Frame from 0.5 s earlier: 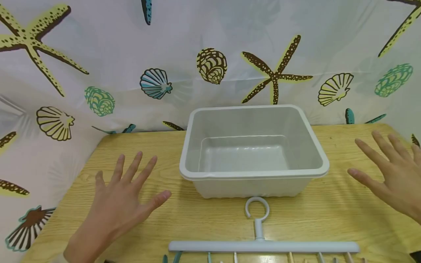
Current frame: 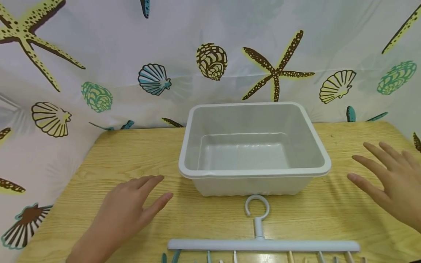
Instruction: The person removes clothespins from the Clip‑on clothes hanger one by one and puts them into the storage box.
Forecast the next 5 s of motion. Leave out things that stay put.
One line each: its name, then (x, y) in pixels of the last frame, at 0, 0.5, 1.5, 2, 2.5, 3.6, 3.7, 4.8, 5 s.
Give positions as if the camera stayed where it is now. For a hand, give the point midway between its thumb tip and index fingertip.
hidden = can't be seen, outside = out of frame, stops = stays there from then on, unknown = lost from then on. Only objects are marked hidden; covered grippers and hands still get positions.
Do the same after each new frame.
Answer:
pale blue clip-on clothes hanger: (262, 244) (262, 244) (262, 244) (262, 244) (262, 244) (261, 245) (261, 245) (261, 239) (262, 234)
gray clothespin: (326, 259) (326, 259) (326, 259) (326, 259) (326, 259) outside outside outside (327, 261)
pale yellow clothespin: (296, 259) (296, 259) (296, 259) (296, 259) (296, 259) outside outside outside (295, 257)
left hand: (162, 181) (169, 194) (178, 206) (187, 221) (189, 230) (182, 237) (181, 237) (178, 232) (178, 230)
right hand: (326, 162) (317, 180) (307, 202) (295, 220) (289, 232) (291, 236) (291, 236) (293, 232) (296, 229)

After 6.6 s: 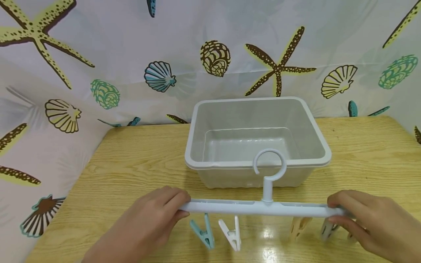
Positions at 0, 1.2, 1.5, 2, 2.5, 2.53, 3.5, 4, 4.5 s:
pale blue clip-on clothes hanger: (267, 208) (258, 165) (257, 155) (251, 149) (246, 141) (245, 141) (241, 130) (234, 134) (234, 139)
pale pink clothespin: (351, 235) hidden hidden hidden hidden hidden (339, 149) (352, 149) (353, 150)
gray clothespin: (328, 229) (320, 183) (319, 174) (313, 170) (309, 163) (309, 162) (306, 146) (302, 148) (299, 153)
pale yellow clothespin: (299, 227) (291, 183) (289, 175) (284, 171) (280, 163) (279, 162) (274, 147) (269, 150) (269, 158)
left hand: (180, 200) (204, 163) (210, 155) (213, 151) (208, 145) (207, 144) (201, 136) (197, 141) (199, 144)
right hand: (306, 206) (300, 164) (298, 155) (293, 147) (292, 139) (293, 138) (308, 141) (316, 151) (325, 149)

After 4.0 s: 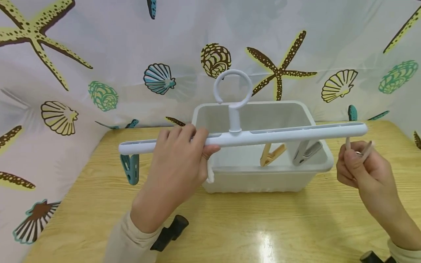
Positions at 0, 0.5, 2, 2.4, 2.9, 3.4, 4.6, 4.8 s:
pale blue clip-on clothes hanger: (236, 138) (236, 143) (229, 135) (223, 130) (213, 127) (211, 127) (219, 139) (219, 139)
pale pink clothespin: (355, 154) (356, 154) (356, 156) (349, 153) (330, 157) hidden (248, 162) (248, 162)
gray clothespin: (305, 153) (302, 158) (296, 157) (292, 148) (278, 144) (278, 144) (307, 157) (305, 157)
pale yellow clothespin: (271, 155) (271, 163) (263, 157) (260, 151) (248, 146) (247, 146) (255, 160) (255, 160)
left hand: (198, 144) (200, 148) (197, 135) (191, 131) (183, 130) (180, 134) (193, 145) (193, 148)
right hand: (318, 155) (327, 154) (320, 155) (324, 153) (303, 155) (277, 151) (283, 147) (279, 152)

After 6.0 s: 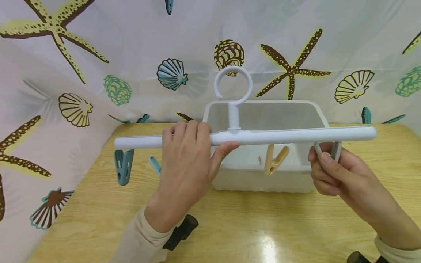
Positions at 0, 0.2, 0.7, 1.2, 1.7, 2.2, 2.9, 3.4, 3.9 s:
pale blue clip-on clothes hanger: (235, 137) (236, 138) (239, 141) (244, 146) (243, 144) (243, 145) (252, 150) (244, 150) (243, 148)
gray clothespin: (327, 156) (332, 154) (340, 156) (345, 153) (337, 152) (349, 161) (360, 159) (366, 168) (351, 159)
pale yellow clothespin: (275, 160) (276, 162) (281, 162) (288, 165) (283, 162) (289, 168) (304, 167) (292, 172) (291, 172)
left hand: (209, 144) (210, 145) (213, 150) (218, 157) (219, 152) (217, 153) (223, 159) (214, 158) (213, 158)
right hand: (295, 157) (296, 155) (310, 150) (318, 152) (308, 155) (324, 162) (333, 164) (338, 166) (317, 154)

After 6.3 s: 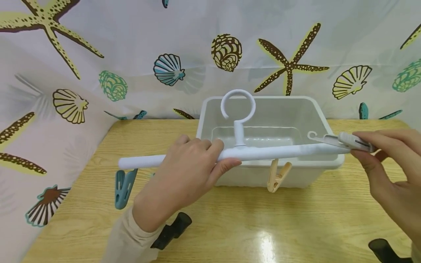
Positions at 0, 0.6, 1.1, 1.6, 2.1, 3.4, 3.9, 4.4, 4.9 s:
pale blue clip-on clothes hanger: (240, 153) (243, 156) (246, 158) (246, 160) (247, 161) (245, 164) (244, 164) (244, 160) (248, 159)
gray clothespin: (345, 142) (339, 121) hidden (300, 115) (296, 129) (297, 122) (278, 150) stops
pale yellow clothespin: (278, 177) (279, 180) (280, 182) (280, 185) (280, 187) (276, 190) (276, 190) (277, 184) (283, 181)
right hand: (336, 146) (325, 124) (306, 115) (291, 119) (283, 130) (284, 125) (287, 120) unknown

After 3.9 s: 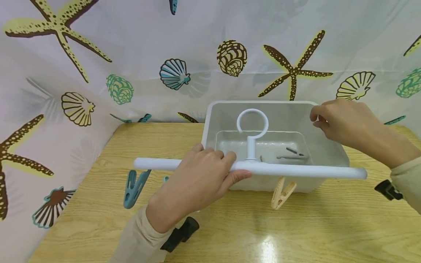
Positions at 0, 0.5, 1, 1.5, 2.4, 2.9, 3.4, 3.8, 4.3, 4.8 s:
pale blue clip-on clothes hanger: (251, 167) (250, 163) (254, 162) (263, 164) (264, 166) (262, 167) (268, 170) (266, 168) (260, 160) (256, 160)
pale yellow clothespin: (282, 194) (284, 188) (290, 184) (300, 188) (299, 192) (315, 188) (322, 187) (318, 189) (318, 183) (315, 183)
left hand: (222, 172) (222, 168) (224, 167) (229, 169) (230, 171) (229, 172) (235, 175) (234, 175) (228, 169) (226, 169)

